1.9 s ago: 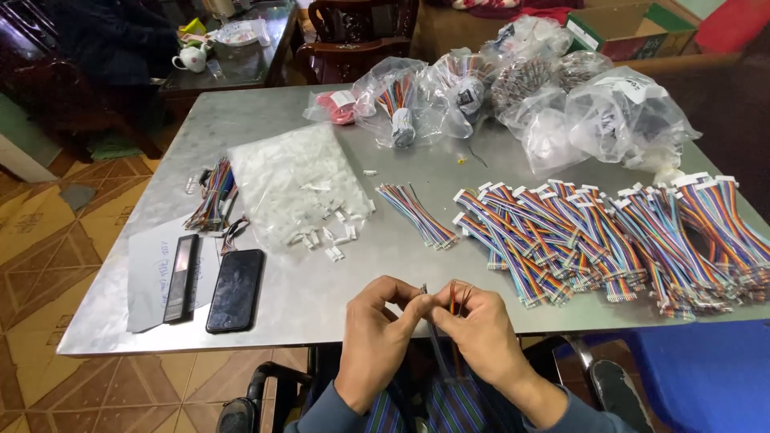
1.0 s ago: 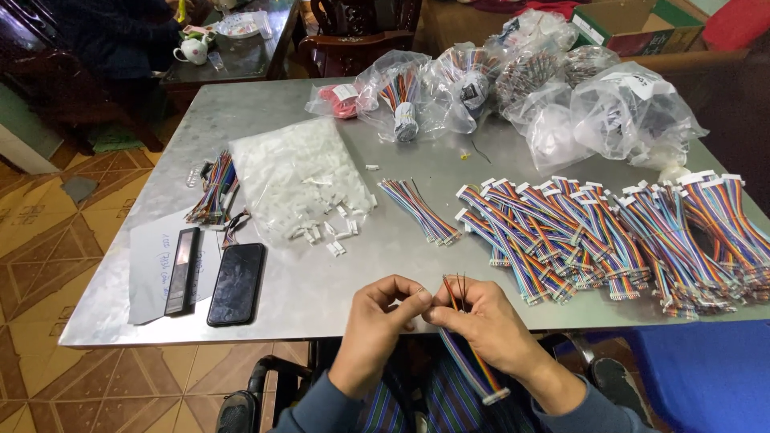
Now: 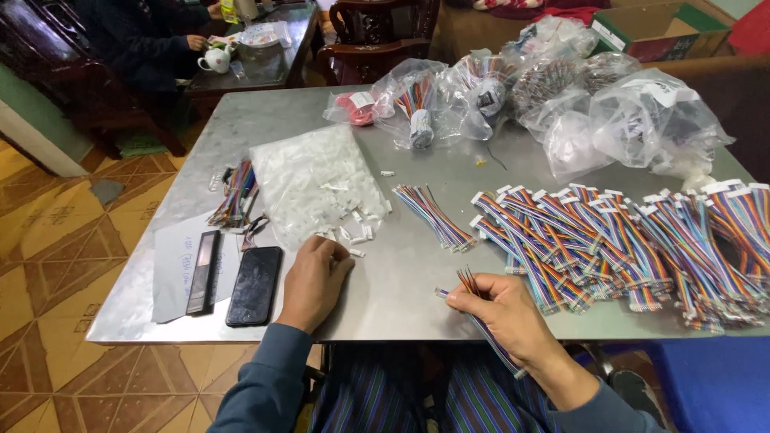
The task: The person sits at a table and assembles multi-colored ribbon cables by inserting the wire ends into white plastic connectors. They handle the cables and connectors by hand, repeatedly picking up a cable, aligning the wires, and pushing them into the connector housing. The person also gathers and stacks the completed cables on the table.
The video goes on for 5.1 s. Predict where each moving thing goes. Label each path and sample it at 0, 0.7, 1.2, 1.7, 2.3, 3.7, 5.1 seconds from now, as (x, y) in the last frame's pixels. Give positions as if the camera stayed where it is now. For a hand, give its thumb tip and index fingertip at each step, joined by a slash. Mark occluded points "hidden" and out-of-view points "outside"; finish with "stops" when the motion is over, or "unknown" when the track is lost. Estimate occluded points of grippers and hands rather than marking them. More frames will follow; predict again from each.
rainbow ribbon cable: (485, 330) (480, 325) (472, 316) (473, 317) (489, 339) (476, 317) (467, 298)
white plastic connector: hidden (419, 284) (432, 291) (432, 291) (438, 295) (436, 293) (476, 239)
left hand: (349, 261)/(344, 263) (428, 291)/(424, 283) (430, 289)/(438, 276) (429, 288)/(439, 276) (436, 300)/(443, 282) (434, 298)/(444, 284) (475, 342)/(469, 350)
right hand: (449, 297)/(449, 301) (447, 299)/(447, 309) (446, 301)/(445, 307) (444, 301)/(447, 311) (448, 301)/(447, 313) (446, 304)/(444, 311) (477, 260)/(458, 267)

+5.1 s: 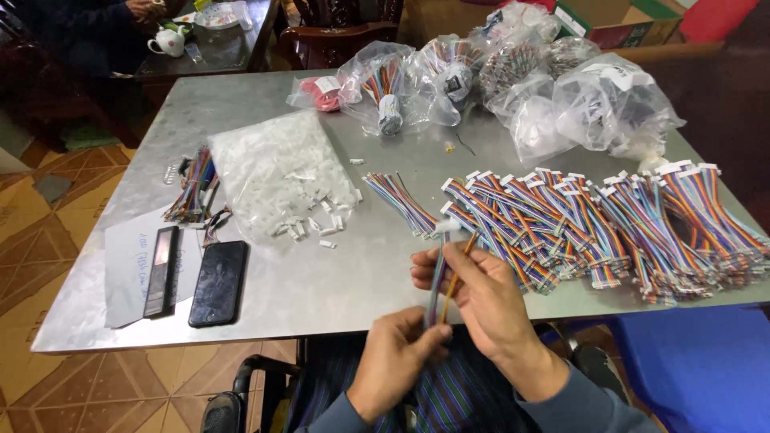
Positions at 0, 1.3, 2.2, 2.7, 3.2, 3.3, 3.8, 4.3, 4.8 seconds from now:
rainbow ribbon cable: (440, 286) (425, 352) (450, 332) (453, 343) (451, 342) (453, 342) (453, 344) (455, 344) (464, 344)
white plastic connector: (448, 226) (379, 307) (408, 293) (408, 287) (409, 284) (410, 284) (411, 286) stops
left hand: (449, 329)/(444, 338) (425, 297)/(415, 279) (404, 286)/(411, 285) (403, 282)/(410, 279) (404, 280)/(410, 277) (405, 280)/(411, 277) (407, 281)/(412, 278) (408, 281)/(414, 278) (418, 292)/(418, 280)
right hand: (448, 247)/(430, 255) (411, 302)/(420, 314) (426, 286)/(420, 288) (423, 288)/(418, 291) (425, 287)/(422, 289) (424, 286)/(420, 290) (427, 286)/(426, 291) (425, 288)/(425, 293) (430, 287)/(434, 296)

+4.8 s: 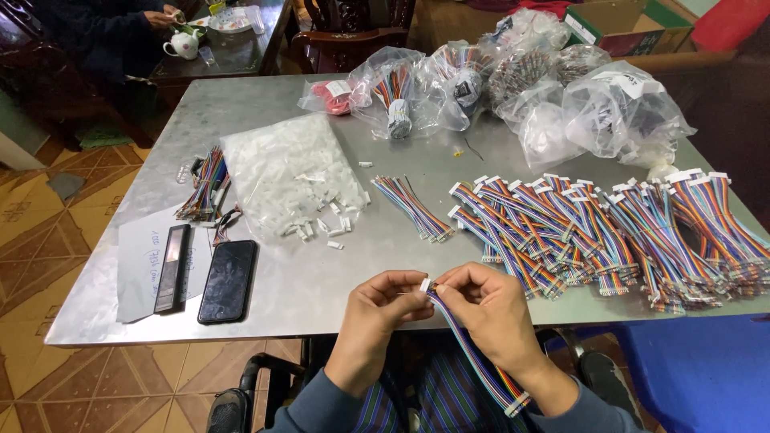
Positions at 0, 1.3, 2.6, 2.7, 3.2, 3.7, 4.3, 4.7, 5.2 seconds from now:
rainbow ribbon cable: (472, 346) (441, 320) hidden hidden hidden hidden hidden hidden hidden
rainbow ribbon cable: hidden hidden (429, 217) (417, 229) (421, 245) (434, 256) (446, 274) (454, 299) (438, 332)
left hand: (426, 294)/(426, 281) (414, 284)/(414, 297) (404, 272)/(407, 267) (413, 276)/(414, 274) (420, 292)/(414, 310) (423, 300)/(422, 314) (428, 318)/(428, 328) (434, 346)/(433, 358) (425, 292)/(422, 291)
right hand: (438, 289)/(442, 298) (420, 294)/(417, 302) (427, 254)/(430, 250) (422, 266)/(426, 265) (418, 292)/(422, 298) (429, 290)/(426, 288) (424, 292)/(428, 295) (446, 265)/(453, 272) (419, 291)/(442, 314)

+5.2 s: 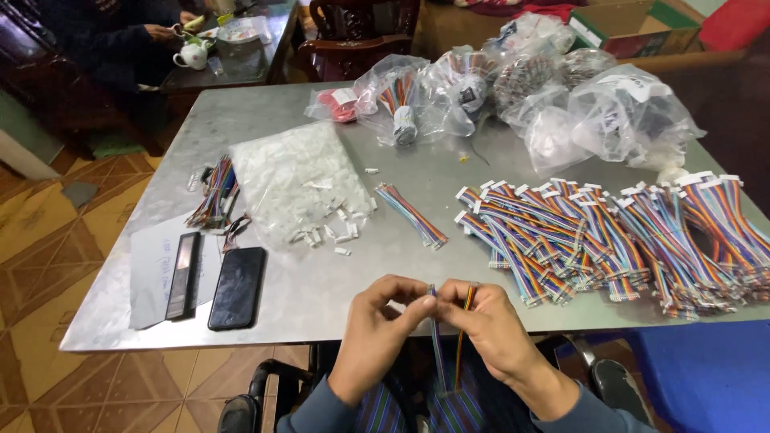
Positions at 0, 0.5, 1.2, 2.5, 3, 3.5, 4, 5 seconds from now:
rainbow ribbon cable: (446, 340) (461, 353) (471, 331) (465, 315) (481, 332) (466, 313) (463, 298) (463, 283)
white plastic connector: hidden hidden hidden (422, 286) (427, 285) (424, 283) (424, 274) (429, 263)
left hand: (433, 300)/(430, 298) (432, 301)/(424, 314) (343, 256)/(342, 253) (418, 287)/(427, 277) (421, 292)/(431, 277) (419, 291)/(426, 273) (420, 279)/(429, 264) (418, 270)/(431, 257)
right hand: (427, 299)/(450, 321) (430, 317)/(439, 329) (432, 300)/(435, 307) (435, 299)/(436, 308) (434, 299)/(439, 308) (432, 300)/(435, 303) (432, 290)/(433, 295) (434, 277)/(444, 294)

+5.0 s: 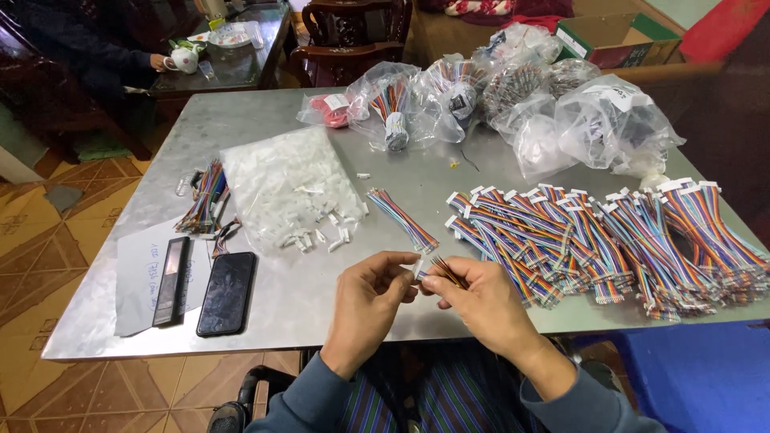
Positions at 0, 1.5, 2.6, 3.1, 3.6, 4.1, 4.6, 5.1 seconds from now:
rainbow ribbon cable: (452, 286) (425, 266) (442, 333) (439, 353) (463, 341) (458, 350) stops
white plastic connector: (420, 266) (416, 201) (423, 269) (418, 283) (413, 298) (415, 289) stops
left hand: (409, 274)/(421, 260) (440, 312)/(441, 329) (428, 314)/(393, 254) (427, 292)/(415, 307) (413, 301)/(415, 297) (412, 287)/(415, 282) stops
right hand: (425, 280)/(434, 297) (424, 306)/(429, 312) (433, 286)/(442, 295) (426, 311)/(436, 323) (433, 287)/(433, 296) (430, 294)/(425, 299) stops

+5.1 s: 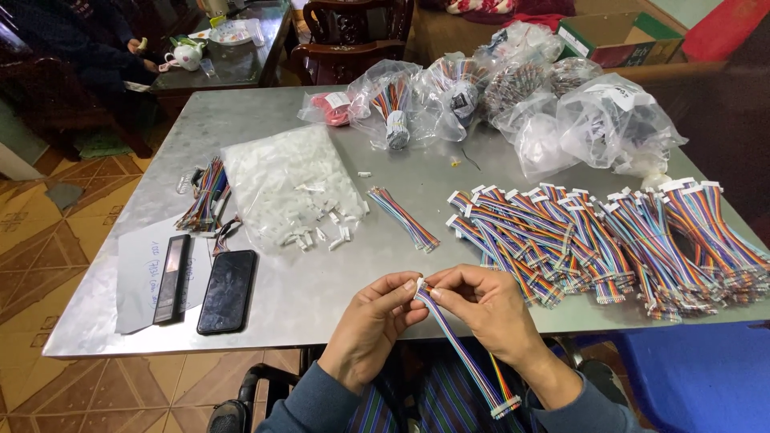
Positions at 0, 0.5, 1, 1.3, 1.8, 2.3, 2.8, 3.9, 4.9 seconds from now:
rainbow ribbon cable: (463, 346) (474, 353) (470, 339) (464, 334) (446, 317) (440, 310) (441, 311) (442, 330) (434, 324)
white plastic connector: (420, 285) (425, 287) (422, 282) (420, 283) (419, 282) (419, 281) (419, 279) (405, 283) (397, 281)
left hand: (416, 283)/(420, 280) (426, 296)/(426, 283) (423, 290)/(423, 279) (422, 289)/(422, 280) (420, 286)/(426, 283) (416, 282)/(427, 282) (413, 281)/(426, 278) (400, 279)/(399, 303) (393, 274)/(392, 300)
right hand: (433, 293)/(431, 299) (437, 292)/(436, 301) (433, 293)/(431, 299) (430, 292)/(426, 297) (429, 292)/(425, 301) (429, 290)/(429, 300) (428, 286)/(424, 297) (412, 303)/(414, 307) (408, 299)/(416, 313)

